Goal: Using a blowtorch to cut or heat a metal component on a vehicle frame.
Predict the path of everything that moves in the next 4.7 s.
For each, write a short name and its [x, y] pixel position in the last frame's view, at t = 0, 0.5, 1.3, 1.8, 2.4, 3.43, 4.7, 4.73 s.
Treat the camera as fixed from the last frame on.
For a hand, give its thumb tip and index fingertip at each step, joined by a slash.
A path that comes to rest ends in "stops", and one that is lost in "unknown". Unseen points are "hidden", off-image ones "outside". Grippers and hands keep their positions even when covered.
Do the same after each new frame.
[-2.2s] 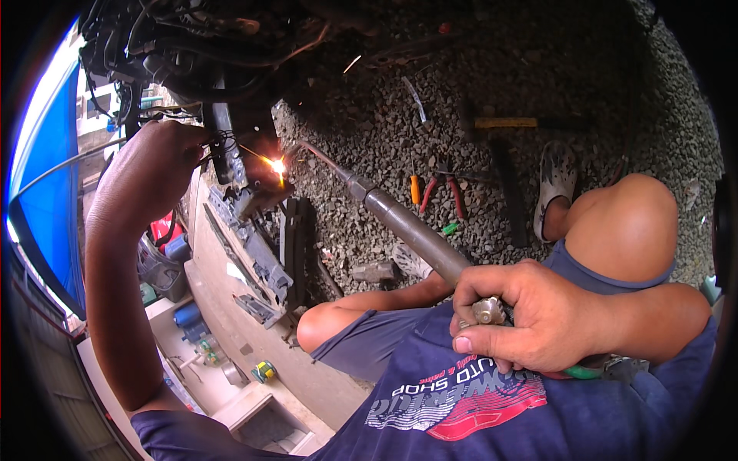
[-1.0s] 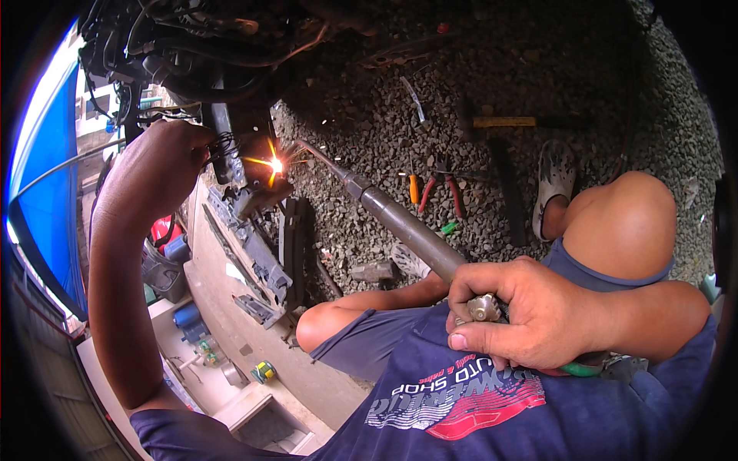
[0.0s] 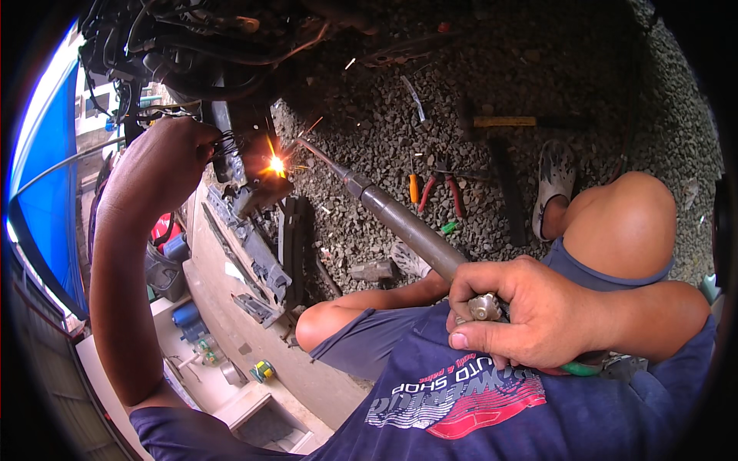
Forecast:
left hand: [201, 151]/[215, 136] [203, 153]/[214, 138] [204, 156]/[214, 146] [210, 149]/[221, 141] [210, 152]/[218, 145] [213, 150]/[222, 144] [223, 150]/[226, 146] [221, 152]/[224, 148]

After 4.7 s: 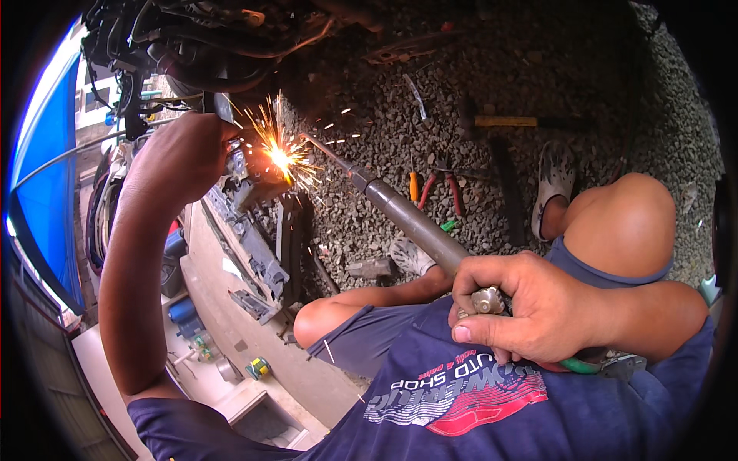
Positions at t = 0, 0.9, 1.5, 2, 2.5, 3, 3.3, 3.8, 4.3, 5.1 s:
metal gas blowtorch: [405, 216] [405, 214] [406, 215] [407, 216] [456, 171] [420, 227] [414, 240] stops
bundle of thin filler wire: [234, 145] [234, 145] [235, 145] [240, 146] [279, 191] [316, 233] stops
left hand: [222, 145]/[225, 142] [224, 144]/[225, 142] [227, 146]/[227, 144] [231, 146]/[232, 143] [247, 268]/[245, 215] [328, 269]/[315, 252] [326, 259]/[313, 248] [324, 260]/[311, 261] stops
right hand: [454, 334]/[467, 320] [457, 334]/[470, 320] [456, 332]/[469, 320] [455, 332]/[468, 320] [488, 302]/[503, 288] [474, 355]/[485, 341] [465, 357]/[474, 343] stops

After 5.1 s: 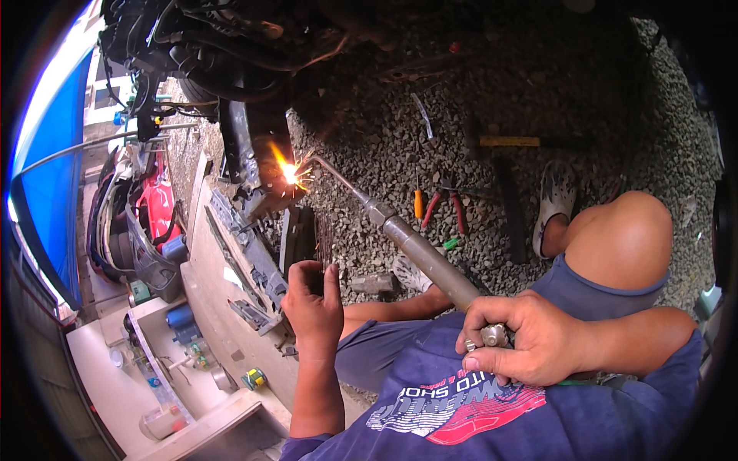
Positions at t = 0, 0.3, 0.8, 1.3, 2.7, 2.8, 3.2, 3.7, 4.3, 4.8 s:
left hand: [331, 268]/[319, 269] [339, 271]/[325, 271] [334, 268]/[321, 271] [335, 267]/[321, 269] [330, 258]/[320, 262] [329, 257]/[319, 262] stops

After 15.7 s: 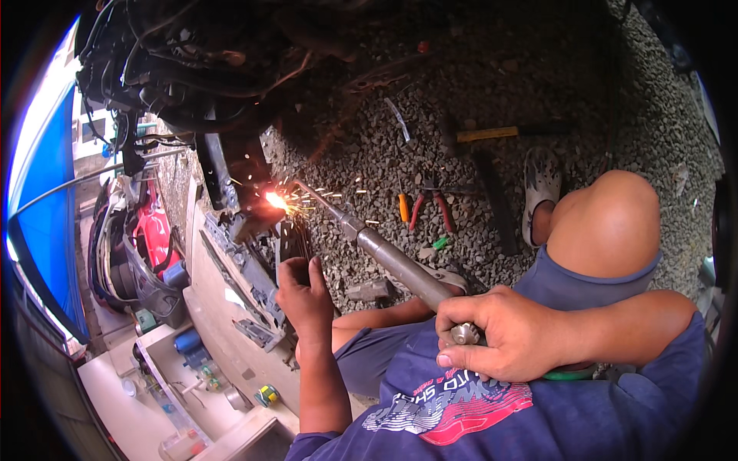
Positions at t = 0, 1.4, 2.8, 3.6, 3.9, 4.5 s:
metal gas blowtorch: [394, 259] [395, 260] [396, 260] [422, 203] [410, 207] [484, 285]
bundle of thin filler wire: [301, 241] [300, 241] [299, 238] [302, 263] [284, 269] hidden
left hand: [313, 258]/[305, 263] [312, 258]/[306, 265] [309, 257]/[302, 262] [317, 297]/[305, 287] [313, 304]/[291, 286] [428, 351]/[410, 221]
right hand: [440, 358]/[452, 347] [439, 356]/[449, 346] [439, 357]/[450, 344] [473, 308]/[484, 297] [474, 291]/[485, 276] [479, 293]/[489, 269]

